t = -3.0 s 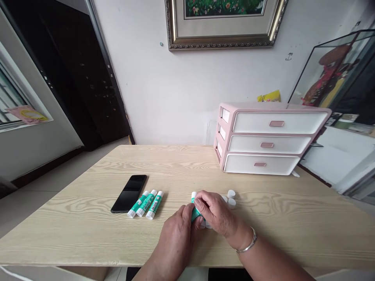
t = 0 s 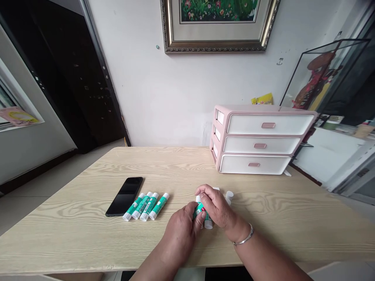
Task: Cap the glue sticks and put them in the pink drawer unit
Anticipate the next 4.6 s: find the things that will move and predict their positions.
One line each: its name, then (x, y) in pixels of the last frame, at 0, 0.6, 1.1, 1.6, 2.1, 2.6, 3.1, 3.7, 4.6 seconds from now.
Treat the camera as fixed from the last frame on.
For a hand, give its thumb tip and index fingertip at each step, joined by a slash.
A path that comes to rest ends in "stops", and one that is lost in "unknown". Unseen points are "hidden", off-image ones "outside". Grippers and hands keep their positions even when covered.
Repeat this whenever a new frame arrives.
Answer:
green and white glue stick: (198, 211) (200, 219) (192, 240) (175, 209) (172, 207) (174, 208) (171, 210) stops
green and white glue stick: (198, 212) (198, 212) (198, 212) (198, 212) (198, 212) (198, 212) (197, 206) (199, 212) (192, 228)
white glue stick cap: hidden hidden (225, 190) (216, 187) (212, 186) (215, 191) (218, 191) (223, 190) (223, 190)
left hand: (205, 211)/(204, 212) (201, 214)/(200, 228) (192, 225)/(195, 247) (173, 211)/(173, 205) (171, 209)/(169, 200) (174, 211)/(172, 201) (198, 211)/(195, 211) (196, 216)/(197, 210) (194, 225)/(195, 235)
right hand: (202, 194)/(196, 197) (201, 203)/(196, 209) (220, 185)/(216, 188) (213, 186)/(211, 182) (212, 188)/(206, 183) (212, 190)/(205, 188) (207, 189)/(202, 191) (198, 197)/(196, 203) (223, 180)/(218, 180)

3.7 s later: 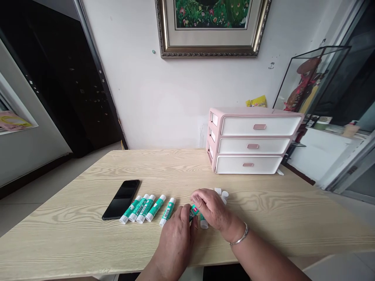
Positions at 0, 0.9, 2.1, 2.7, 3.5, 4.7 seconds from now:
green and white glue stick: (194, 212) (188, 228) (169, 210) stops
green and white glue stick: (203, 219) (203, 219) (202, 209) (193, 206) (198, 222) (183, 219)
white glue stick cap: (202, 199) (202, 199) (201, 198) (197, 197) hidden (239, 197)
left hand: (192, 216)/(194, 211) (190, 224)/(191, 235) (204, 216)/(199, 211) (190, 213)/(191, 213) (204, 225)/(203, 224) (179, 230)/(183, 215)
right hand: (194, 197)/(192, 203) (217, 180)/(213, 180) (210, 201)/(201, 196) (211, 201)/(201, 197) (196, 210)/(188, 212) (234, 198)/(232, 194)

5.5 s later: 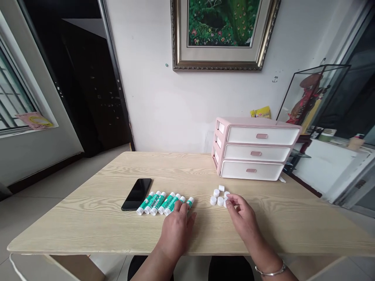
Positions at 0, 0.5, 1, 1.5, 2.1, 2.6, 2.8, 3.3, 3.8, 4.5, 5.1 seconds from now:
left hand: (192, 210)/(190, 211) (168, 163)/(177, 184) (155, 172)/(165, 198) (162, 176)/(168, 206) (163, 176)/(170, 203) (159, 181)/(169, 206) (161, 181)/(169, 206) (162, 181)/(170, 206) (162, 181)/(170, 206) (162, 178)/(169, 203) (173, 178)/(171, 199)
right hand: (226, 199)/(225, 197) (207, 159)/(200, 177) (228, 173)/(215, 194) (213, 174)/(208, 198) (212, 176)/(206, 200) (216, 177)/(207, 202) (214, 175)/(207, 200) (214, 178)/(207, 202) (213, 178)/(208, 201) (213, 176)/(208, 198) (205, 176)/(205, 198)

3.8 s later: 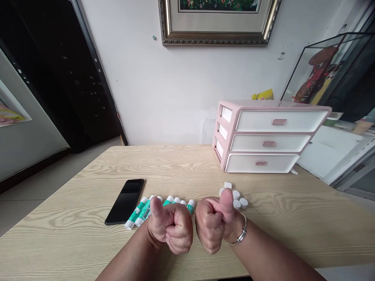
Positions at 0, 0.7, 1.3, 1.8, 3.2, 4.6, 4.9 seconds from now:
green and white glue stick: (190, 208) (190, 208) (190, 208) (190, 208) (195, 216) (187, 216) (188, 219)
white glue stick cap: (221, 205) (221, 205) (221, 205) (221, 205) (221, 203) (204, 204) (200, 208)
left hand: (153, 195)/(167, 225) (153, 190)/(166, 221) (169, 186)/(169, 213) (149, 218)/(149, 217) (195, 215)/(192, 214) (193, 218)/(194, 204) (195, 221)/(196, 205)
right hand: (226, 184)/(219, 214) (226, 182)/(218, 210) (213, 181)/(214, 208) (215, 219)/(222, 229) (223, 207)/(217, 199) (207, 209)/(206, 198) (207, 210)/(204, 202)

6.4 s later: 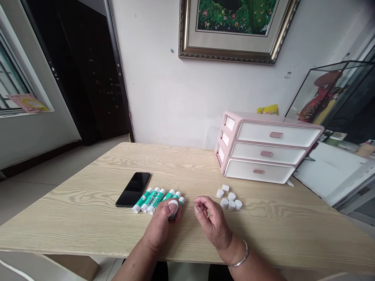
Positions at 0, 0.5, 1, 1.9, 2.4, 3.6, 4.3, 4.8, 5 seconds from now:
green and white glue stick: (180, 204) (180, 204) (180, 204) (182, 205) (186, 204) (189, 208) (178, 210) (178, 211) (183, 209)
green and white glue stick: (172, 210) (175, 208) (202, 198) (208, 197) (218, 193) stops
white glue stick cap: (220, 194) (220, 194) (220, 194) hidden hidden (193, 203) (178, 207) (178, 209) (182, 207)
white glue stick cap: (173, 206) (176, 205) (204, 198) hidden hidden hidden hidden (220, 205) (220, 205)
left hand: (176, 202)/(177, 220) (179, 202)/(180, 219) (184, 202)/(188, 198) (183, 207)/(181, 205) (188, 205)/(187, 198) (193, 211)/(197, 202) (180, 203)/(181, 221) (181, 203)/(179, 221) (184, 201)/(186, 215)
right hand: (196, 209)/(193, 203) (192, 212)/(190, 204) (197, 200)/(197, 193) (213, 188)/(212, 187) (218, 192)/(217, 192) (195, 208)/(190, 195) (195, 213)/(191, 201) (189, 220)/(185, 209) (187, 219)/(183, 208)

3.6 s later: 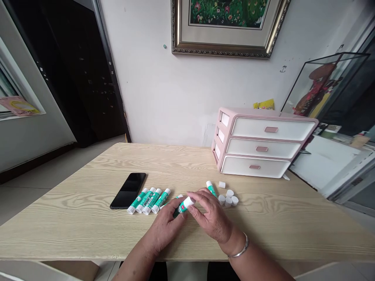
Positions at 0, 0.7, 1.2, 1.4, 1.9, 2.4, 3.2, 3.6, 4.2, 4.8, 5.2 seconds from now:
green and white glue stick: (178, 198) (178, 198) (178, 198) (178, 198) (178, 198) (178, 198) (176, 202) (171, 205) (172, 207) (184, 203) (183, 206)
green and white glue stick: (182, 208) (171, 210) (172, 211) (176, 209) (201, 193) (203, 195) (205, 197) stops
white glue stick cap: (188, 202) (173, 206) (174, 208) (178, 206) (205, 184) (208, 192) (211, 204) (211, 204) (211, 204) hidden hidden
white glue stick cap: (222, 184) (222, 184) (222, 184) (222, 184) (222, 184) (222, 184) (221, 184) (219, 186) (209, 182) (193, 196) (192, 198)
left hand: (188, 210)/(193, 200) (175, 202)/(176, 220) (176, 202)/(175, 221) (179, 200)/(182, 214) (174, 199)/(177, 200) (176, 206)/(178, 200) (179, 201)/(181, 191) (180, 201)/(181, 195) (180, 208)/(183, 200) (182, 214)/(187, 204) (181, 216)/(189, 206)
right hand: (190, 207)/(185, 194) (190, 212)/(186, 200) (184, 219)/(180, 208) (182, 218)/(178, 207) (200, 191)/(202, 190) (200, 193)/(202, 193) (225, 186)/(221, 180) (221, 188)/(218, 185) (210, 182)/(207, 178) (195, 198)/(191, 192) (195, 198)/(191, 193)

